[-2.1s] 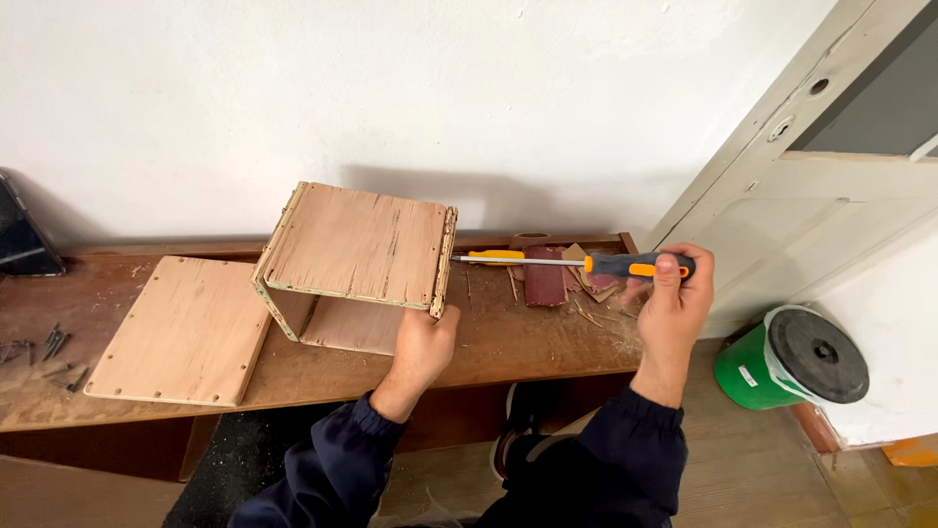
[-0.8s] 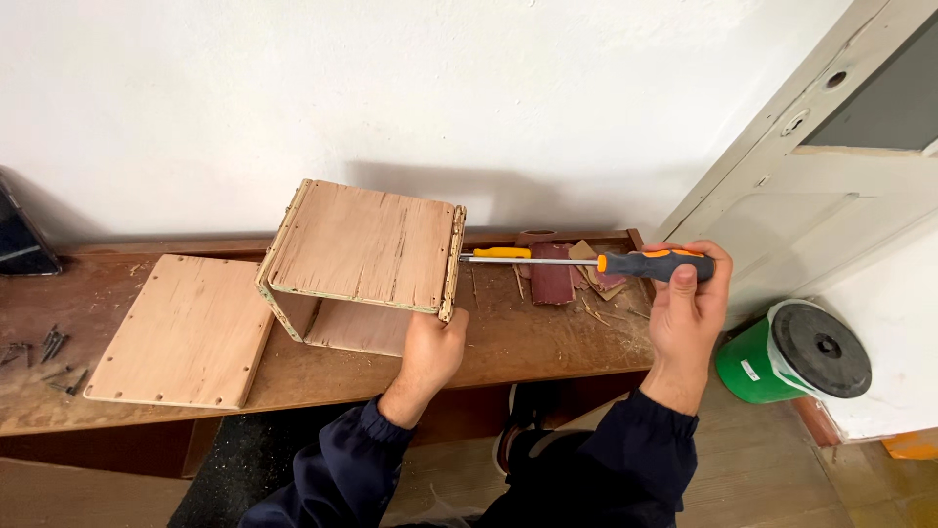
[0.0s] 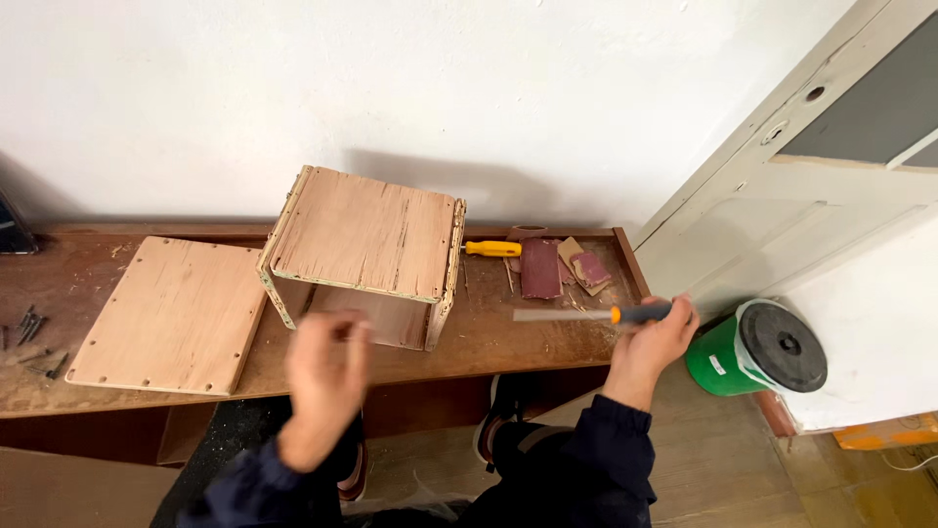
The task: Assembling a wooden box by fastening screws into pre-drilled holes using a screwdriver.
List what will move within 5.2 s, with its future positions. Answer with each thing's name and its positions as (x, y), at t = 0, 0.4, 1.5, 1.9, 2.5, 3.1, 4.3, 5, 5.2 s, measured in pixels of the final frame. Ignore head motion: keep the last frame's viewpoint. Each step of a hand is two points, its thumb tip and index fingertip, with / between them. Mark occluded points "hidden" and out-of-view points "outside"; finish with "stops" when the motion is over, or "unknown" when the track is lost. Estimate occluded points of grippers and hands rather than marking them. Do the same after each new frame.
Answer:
grey and orange screwdriver: (623, 314) (478, 324) (473, 356) (473, 363) (479, 352) (458, 284) (451, 312) (438, 341) (454, 341)
open plywood box: (365, 257) (372, 263) (358, 303) (353, 286) (347, 284) (353, 282) (348, 306) (347, 366) (350, 364)
plywood panel with drilled holes: (173, 315) (173, 315) (173, 315) (173, 315) (173, 315) (178, 312) (35, 277) (312, 265) (319, 270)
left hand: (365, 321)/(358, 311) (309, 295)/(285, 305) (271, 314)/(255, 317) (263, 422)/(215, 352) (233, 414)/(215, 368) (281, 418)/(265, 347) outside (188, 206)/(198, 202) (191, 188)/(231, 192)
right hand: (687, 293)/(681, 299) (448, 327)/(464, 283) (447, 271)/(443, 282) (427, 291)/(438, 274) (439, 279)/(444, 274) (429, 279)/(441, 260) (425, 312)/(415, 273) (398, 344)/(404, 292) (411, 336)/(421, 295)

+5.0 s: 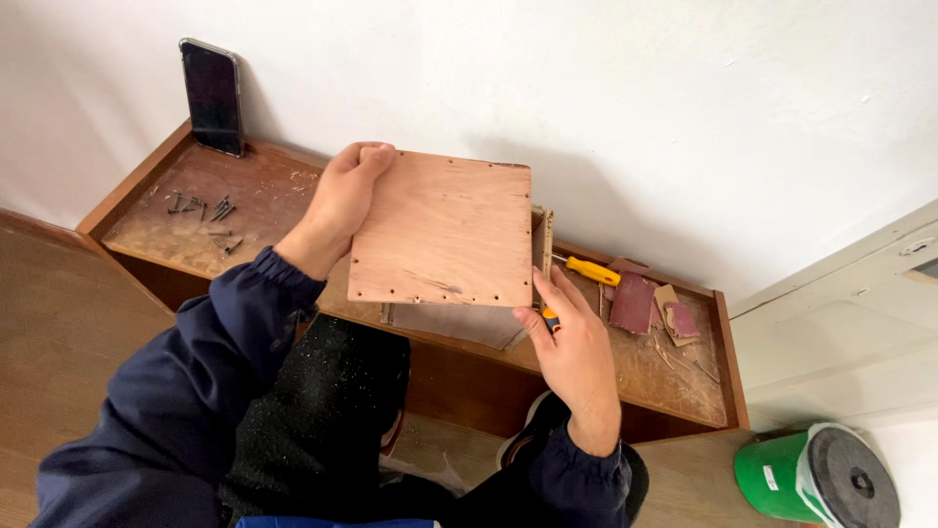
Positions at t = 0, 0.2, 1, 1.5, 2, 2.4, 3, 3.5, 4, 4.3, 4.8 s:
grey and orange screwdriver: (551, 318) (562, 324) (573, 323) (571, 321) (571, 316) (572, 318) (573, 319) (578, 326) (572, 312) (556, 318) (489, 362)
open plywood box: (462, 315) (461, 316) (467, 299) (470, 296) (471, 296) (473, 293) (475, 294) (469, 295) (468, 296) (437, 290) (427, 303)
plywood panel with drilled holes: (443, 229) (461, 230) (478, 230) (478, 230) (479, 226) (479, 224) (481, 224) (479, 223) (473, 228) (454, 237) (445, 246)
left hand: (387, 148)/(388, 148) (412, 132)/(426, 145) (394, 155)/(418, 162) (407, 270)/(397, 217) (414, 270)/(398, 215) (417, 270)/(397, 216) (416, 270)/(398, 215) (346, 214)/(384, 181) (381, 204)/(401, 196) (371, 258)/(363, 229) (373, 296)/(348, 267)
right hand: (517, 308)/(533, 268) (528, 307)/(543, 277) (537, 311)/(554, 289) (535, 308)/(550, 288) (537, 304)/(550, 287) (537, 303)/(548, 287) (538, 304)/(547, 291) (536, 319)/(553, 300) (536, 296)/(550, 296) (514, 312)/(539, 298) (445, 365)/(485, 347)

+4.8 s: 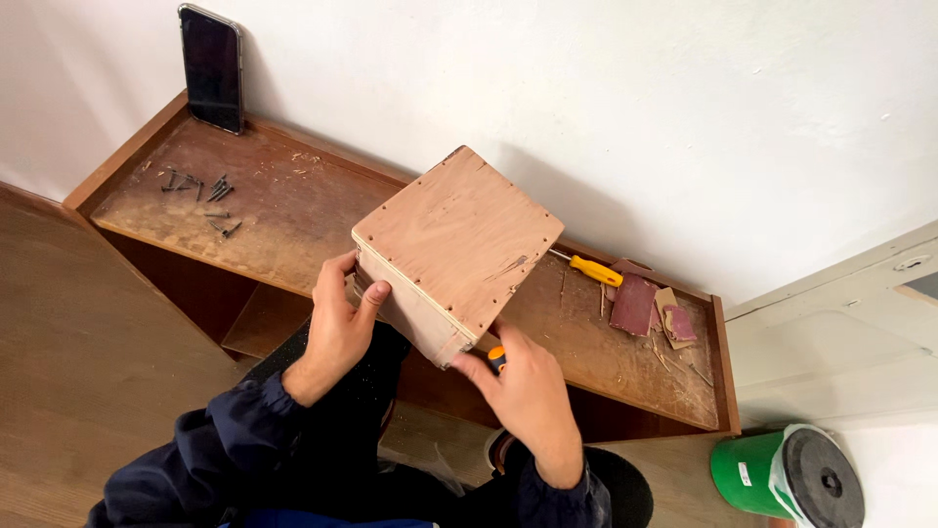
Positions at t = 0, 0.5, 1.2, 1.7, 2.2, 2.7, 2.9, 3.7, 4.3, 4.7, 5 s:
grey and orange screwdriver: (498, 359) (551, 343) (578, 356) (586, 355) (557, 346) (560, 343) (559, 343) (562, 341) (561, 339) (561, 341) (604, 346)
open plywood box: (437, 296) (456, 313) (457, 282) (467, 291) stops
plywood panel with drilled holes: (459, 239) (467, 240) (502, 242) (509, 242) stops
left hand: (382, 287)/(355, 255) (404, 335)/(377, 300) (482, 384)/(466, 339) (438, 260)/(399, 210) (442, 244)/(422, 189) (446, 246)/(422, 189) (450, 247)/(422, 187) (450, 246)/(422, 187) (448, 245)/(423, 186) (451, 245)/(423, 186) (453, 261)/(411, 197)
right hand: (455, 361)/(494, 344) (515, 344)/(516, 333) (577, 291)/(572, 283) (590, 290)/(617, 265) (504, 334)/(560, 281) (505, 333)/(561, 279) (503, 332)/(561, 277) (501, 337)/(561, 281) (499, 337)/(562, 280) (499, 335)/(562, 280) (543, 334)/(606, 274)

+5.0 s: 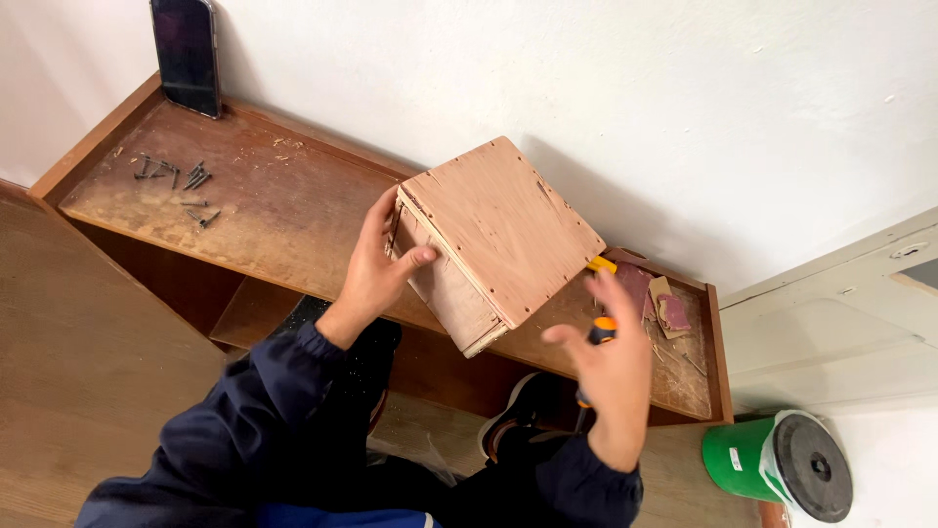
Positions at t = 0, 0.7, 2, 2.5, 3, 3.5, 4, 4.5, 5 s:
grey and orange screwdriver: (598, 340) (577, 346) (504, 343) (505, 333) (493, 352) (499, 330) stops
open plywood box: (462, 285) (454, 285) (411, 281) stops
plywood panel with drilled holes: (503, 227) (504, 231) (432, 203) stops
left hand: (443, 253)/(398, 185) (495, 364)/(450, 283) (336, 275)/(352, 247) (335, 271)/(348, 240) (336, 270)/(348, 236) (331, 236)/(331, 187) (349, 243)/(348, 189) (349, 242)/(347, 190) (335, 246)/(342, 190)
right hand: (535, 328)/(600, 266) (552, 293)/(593, 250) (491, 308)/(509, 241) (536, 278)/(510, 234) (536, 303)/(502, 249) (474, 316)/(511, 255) (467, 310)/(509, 251) (466, 309)/(507, 251) (469, 310)/(516, 250)

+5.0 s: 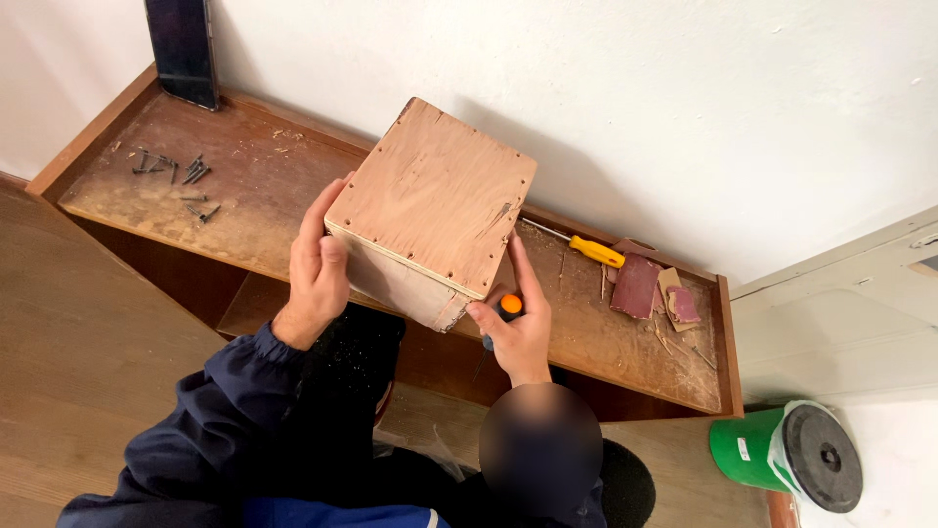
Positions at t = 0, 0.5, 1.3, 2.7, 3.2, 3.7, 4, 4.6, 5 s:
grey and orange screwdriver: (500, 320) (525, 328) (550, 321) (496, 327) (496, 327) (496, 326) (496, 330) (490, 343) (494, 341)
black screw: (210, 213) hidden hidden (319, 213) (319, 213) (319, 212) hidden hidden hidden
left hand: (330, 240)/(337, 182) (208, 214)/(195, 201) (218, 211)/(218, 207) (301, 217)/(312, 212) (302, 217)/(311, 212) (302, 214)/(311, 208) (282, 193)/(292, 191) (465, 269)/(463, 260) (480, 271)/(475, 267)
right hand: (470, 304)/(518, 242) (546, 279)/(547, 245) (599, 274)/(594, 239) (470, 304)/(497, 270) (465, 300)/(493, 269) (465, 303)/(495, 272) (473, 303)/(505, 268) (520, 305)/(503, 270) (529, 301)/(502, 273)

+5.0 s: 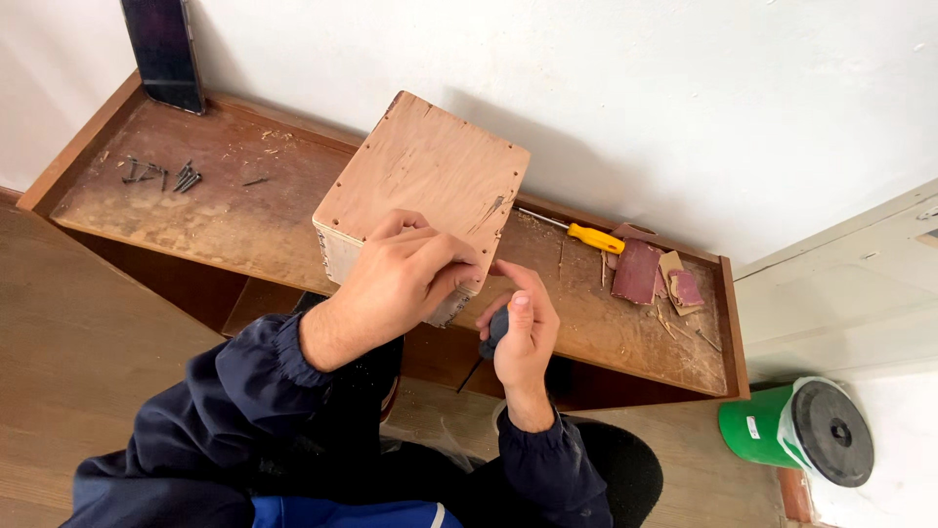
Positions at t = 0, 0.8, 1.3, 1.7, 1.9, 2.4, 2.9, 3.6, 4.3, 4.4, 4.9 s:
grey and orange screwdriver: (492, 336) (492, 335) (497, 336) (534, 351) (553, 342) (600, 207) (587, 154) (559, 92) (494, 110) (500, 122) (529, 138)
black screw: hidden hidden (454, 284) (450, 286) (436, 272) stops
left hand: (475, 267)/(469, 263) (448, 263)/(442, 259) (463, 285)/(447, 275) (456, 283)/(441, 275) (456, 285)/(443, 256) stops
right hand: (526, 294)/(498, 266) (525, 287)/(494, 267) (534, 288)/(501, 270) (590, 306)/(546, 290) (643, 301)/(586, 292) (847, 53)/(702, 91) outside/(675, 39) outside (551, 55)/outside (485, 88)/outside (482, 97)/(580, 5)

